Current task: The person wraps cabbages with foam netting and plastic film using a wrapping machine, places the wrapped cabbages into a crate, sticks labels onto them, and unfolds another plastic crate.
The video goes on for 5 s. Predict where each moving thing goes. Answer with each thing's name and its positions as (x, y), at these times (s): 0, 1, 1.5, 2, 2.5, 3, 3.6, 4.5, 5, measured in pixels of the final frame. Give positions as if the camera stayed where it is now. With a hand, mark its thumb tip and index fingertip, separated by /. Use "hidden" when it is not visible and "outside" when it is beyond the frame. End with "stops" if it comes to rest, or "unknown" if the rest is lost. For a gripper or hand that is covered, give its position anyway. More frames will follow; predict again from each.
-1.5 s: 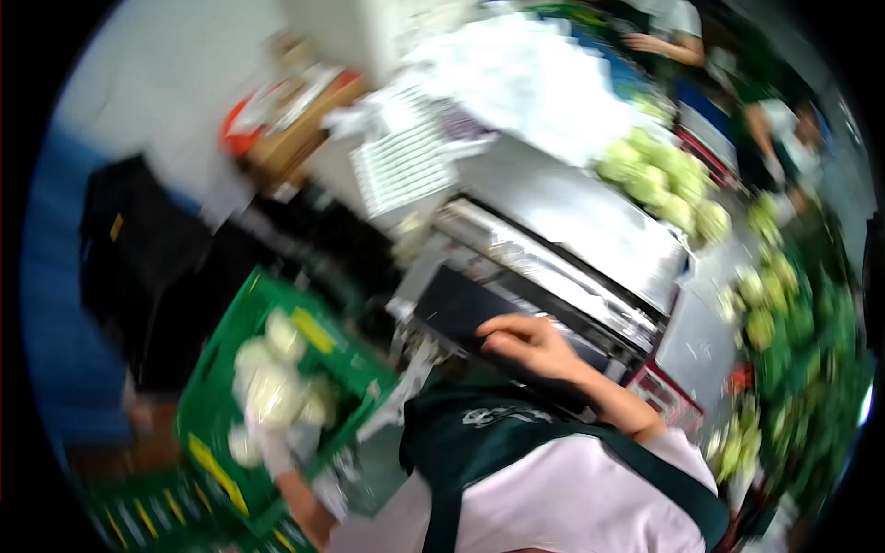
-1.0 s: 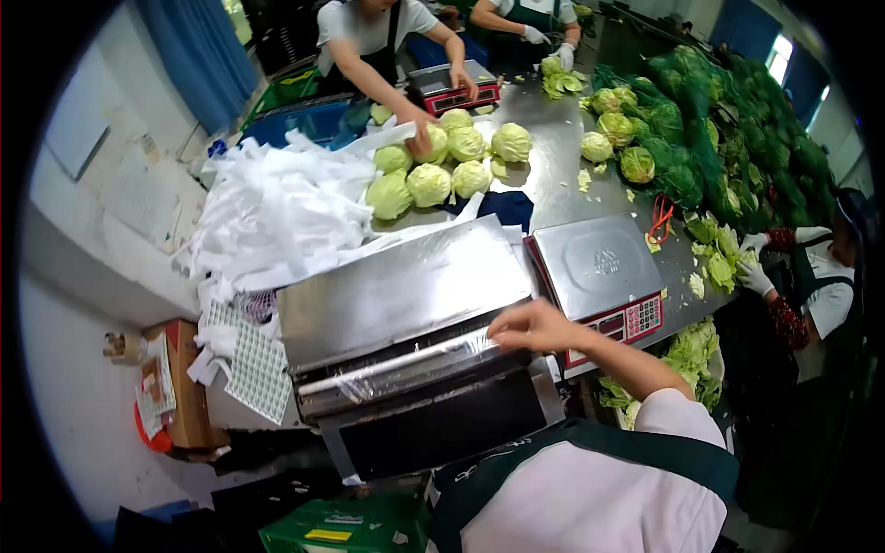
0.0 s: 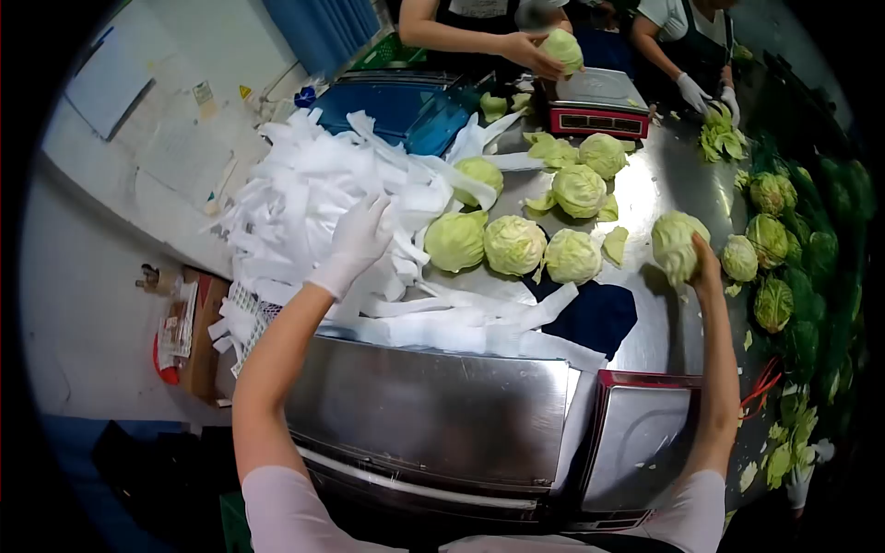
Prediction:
pale green cabbage: (679, 245) (696, 387) (685, 482) (685, 482) (680, 429) outside outside (275, 521) (275, 521)
white foam net sleeve: hidden hidden outside outside (686, 474) outside outside (264, 542) (264, 542)
clear plastic film sheet: hidden hidden hidden hidden hidden hidden hidden (387, 488) outside
left hand: (382, 224)/(385, 206) outside/(602, 549) outside/(601, 544) outside (660, 370)/(644, 375) (476, 537)/(550, 515) (340, 522)/(366, 518) (323, 468)/(339, 463) (217, 518)/(228, 520)
right hand: (694, 235)/(686, 233) outside/(705, 548) outside outside/(622, 537) (710, 435)/(700, 425) outside outside/(450, 526) (462, 501)/(443, 490) outside

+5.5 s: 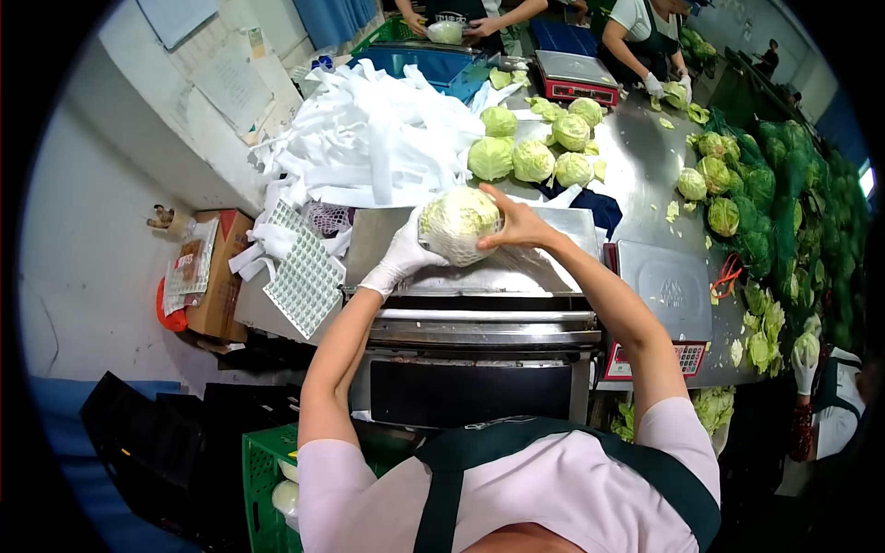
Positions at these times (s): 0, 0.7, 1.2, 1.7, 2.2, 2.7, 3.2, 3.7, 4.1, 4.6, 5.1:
pale green cabbage: (460, 225) (487, 416) (489, 415) (488, 434) (518, 461) (429, 447) (297, 538) hidden hidden hidden hidden
pale green cabbage: (532, 160) (532, 160) (532, 160) (532, 160) (532, 160) (532, 160) (532, 160) (532, 160) (527, 159) (626, 195) (676, 281)
white foam net sleeve: (456, 232) (488, 420) (487, 418) (488, 437) (518, 466) (427, 453) (297, 538) hidden hidden hidden hidden
clear plastic film sheet: (463, 263) (483, 383) (486, 407) (491, 428) (512, 462) (419, 456) (297, 538) hidden hidden hidden hidden
left hand: (449, 259)/(436, 197) (457, 387)/(482, 407) (420, 402)/(413, 419) (483, 385)/(493, 376) (486, 383)/(503, 378) (379, 458)/(404, 432) (295, 538)/(295, 534) (231, 391)/(225, 385) (368, 194)/(369, 184) (457, 166)/(460, 163) (552, 105)/(571, 86)
right hand: (479, 245)/(482, 183) (510, 380)/(499, 405) (560, 388)/(566, 410) (507, 390)/(518, 396) (485, 484)/(459, 464) (423, 408)/(411, 402) (480, 408)/(476, 400) (550, 186)/(557, 161) (526, 168)/(536, 137) (628, 193)/(642, 180) (673, 296)/(702, 260)

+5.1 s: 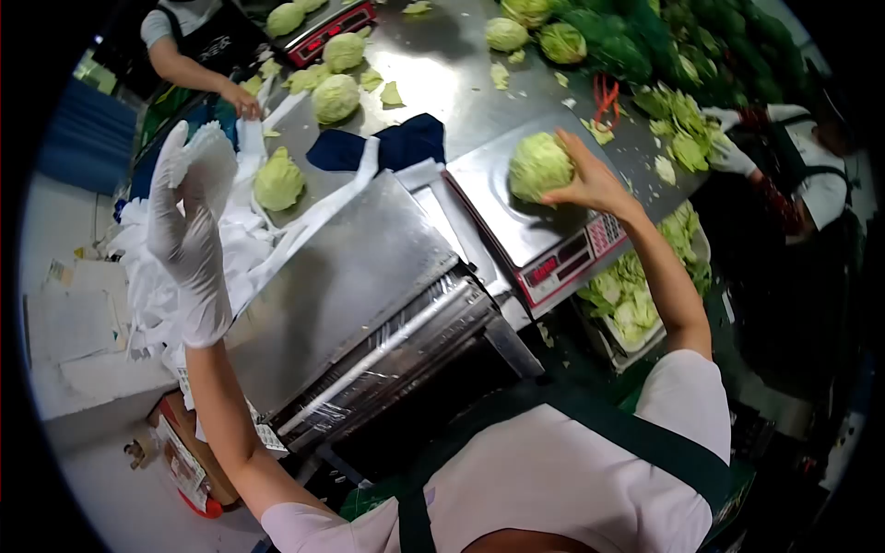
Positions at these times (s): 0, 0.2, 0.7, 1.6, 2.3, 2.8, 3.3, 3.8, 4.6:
pale green cabbage: (542, 167) (542, 172) (542, 172) (542, 172) (553, 169) (596, 185) (619, 201) (634, 244) (630, 172)
smooth green cabbage: (279, 182) (279, 182) (279, 182) (281, 181) (310, 168) (316, 139) (352, 125) (532, 174) (508, 186)
white foam net sleeve: (210, 166) (433, 328) (560, 378) (607, 234) (606, 239) (682, 257) (706, 263) (715, 343) (713, 250)
left hand: (203, 173)/(193, 138) (423, 261)/(414, 221) (520, 261)/(513, 236) (290, 158)/(252, 168) (288, 171)/(264, 164) (334, 127)/(291, 121) (355, 110)/(344, 99) (553, 185)/(539, 126) (549, 189)/(509, 134)
right hand: (546, 194)/(558, 125) (551, 231)/(551, 152) (538, 238)/(538, 229) (601, 172)/(607, 124) (573, 155)/(559, 145) (623, 176)/(594, 173) (629, 185)/(609, 178) (643, 269)/(629, 264) (663, 163)/(637, 154)

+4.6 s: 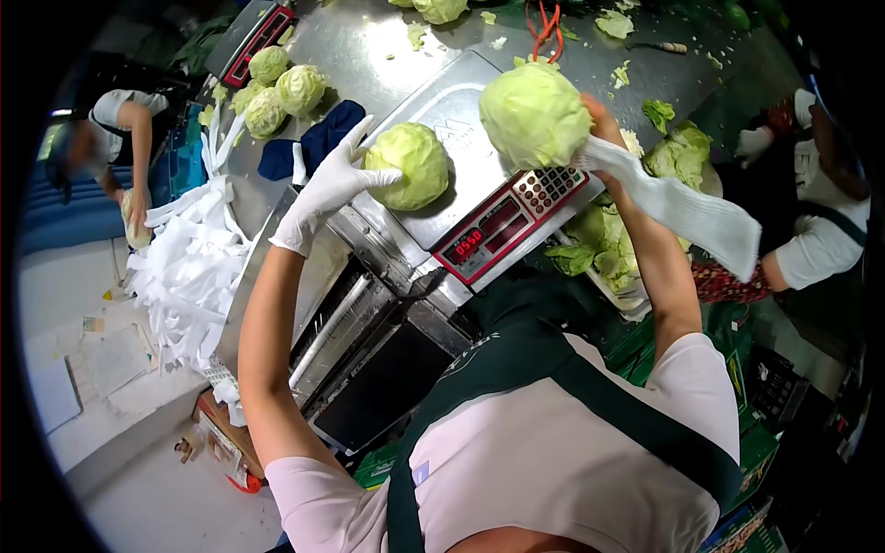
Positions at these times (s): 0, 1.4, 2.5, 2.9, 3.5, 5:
pale green cabbage: (534, 116) (456, 121) stops
smooth green cabbage: (407, 166) (407, 166) (383, 372) (313, 408) (246, 338) (333, 413)
white foam net sleeve: (678, 205) (439, 311) (384, 406) (313, 426) (239, 352) (329, 421)
left hand: (404, 174)/(372, 118) (357, 245)/(377, 230) (317, 350)/(369, 322) (276, 419)/(288, 378) (244, 376)/(237, 361) (312, 426)/(319, 395)
right hand: (580, 93)/(547, 88) (466, 260)/(456, 248) (366, 359)/(352, 330) (307, 363)/(317, 357) (260, 334)/(237, 300) (331, 410)/(333, 367)

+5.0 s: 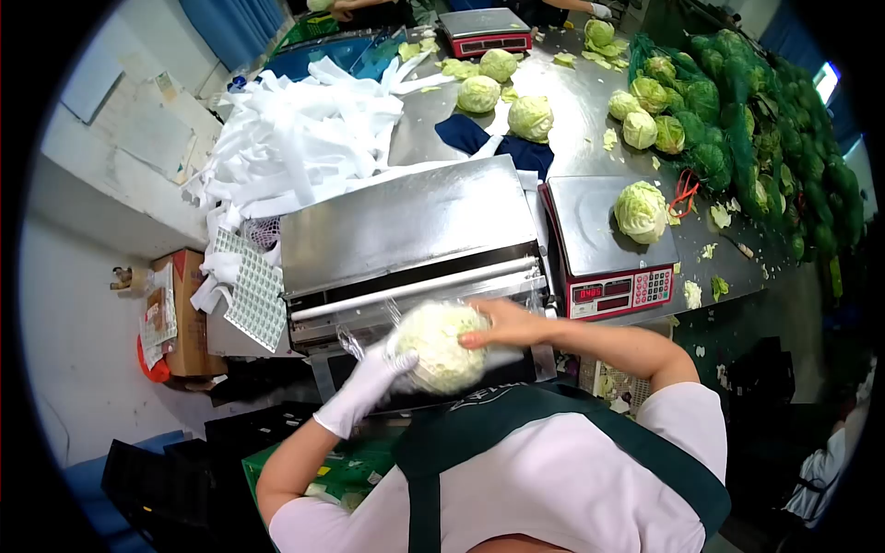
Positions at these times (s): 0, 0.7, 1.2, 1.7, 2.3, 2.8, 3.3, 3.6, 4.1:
pale green cabbage: (640, 212) (640, 212) (640, 212) (640, 212) (641, 215) (594, 167) (588, 158) (581, 171) (605, 204)
smooth green cabbage: (441, 347) (455, 372) (498, 391) (573, 405) (679, 297) (668, 219) (660, 208) (660, 208) (659, 228)
white foam net sleeve: (438, 351) (457, 374) (498, 391) (570, 407) (678, 301) (666, 221) (659, 211) (659, 211) (659, 228)
clear plastic film sheet: (436, 329) (451, 365) (498, 381) (570, 402) (679, 297) (667, 219) (660, 208) (660, 208) (659, 228)
left hand: (417, 344)/(421, 326) (380, 357)/(377, 371) (474, 338)/(495, 334) (523, 344)/(537, 338) (659, 220)/(634, 171) (604, 132)/(591, 140) (605, 122)/(588, 131) (597, 141)/(577, 142) (627, 197)/(617, 191)
right hand: (460, 338)/(455, 309) (514, 328)/(539, 343) (508, 347)/(529, 346) (537, 423)/(510, 405) (700, 280)/(676, 268) (656, 222)/(661, 193) (683, 202)/(671, 168) (671, 218)/(657, 175) (687, 232)/(679, 219)

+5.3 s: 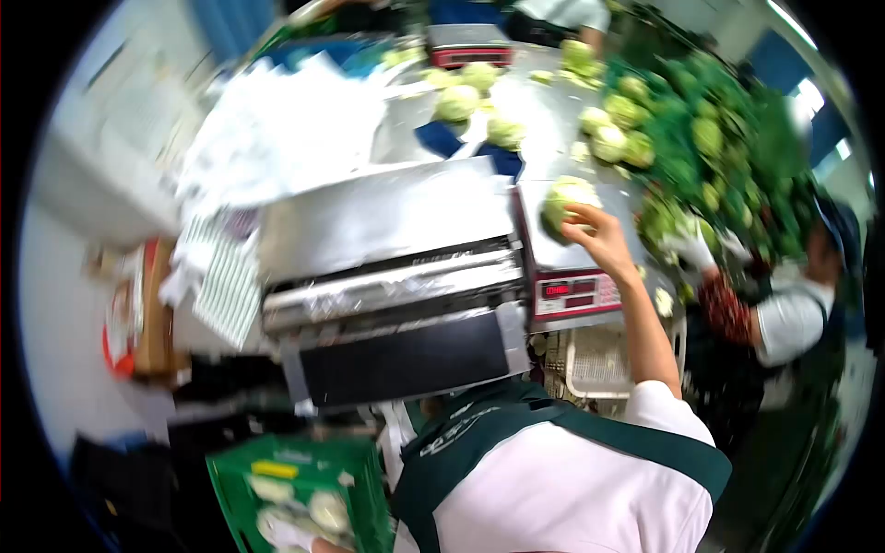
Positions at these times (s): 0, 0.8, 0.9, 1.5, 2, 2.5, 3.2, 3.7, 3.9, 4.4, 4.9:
small pale cabbage: (595, 122) (593, 123) (591, 125) (604, 155) (611, 222) stops
white foam net sleeve: hidden (471, 147) (471, 147) (461, 157) (509, 114) (595, 184) (623, 236) (610, 263) (604, 249) (604, 220) (599, 224)
left hand: (266, 507)/(259, 507) (414, 178)/(407, 162) (410, 169)/(402, 155) (465, 153)/(454, 148) (502, 111)/(505, 104) (627, 241)/(619, 232) (602, 261)/(603, 260) (605, 259)/(599, 254) (549, 226)/(546, 217) (543, 193)/(547, 197) (546, 179)/(553, 190)
right hand: (566, 224)/(566, 204) (593, 133)/(595, 108) (592, 136)/(590, 107) (609, 158)/(608, 132) (618, 227)/(636, 196) (632, 245)/(624, 241) (625, 248)/(612, 243) (638, 247)/(633, 252) (659, 248)/(651, 242) (660, 227)/(664, 244) (653, 226)/(657, 240)

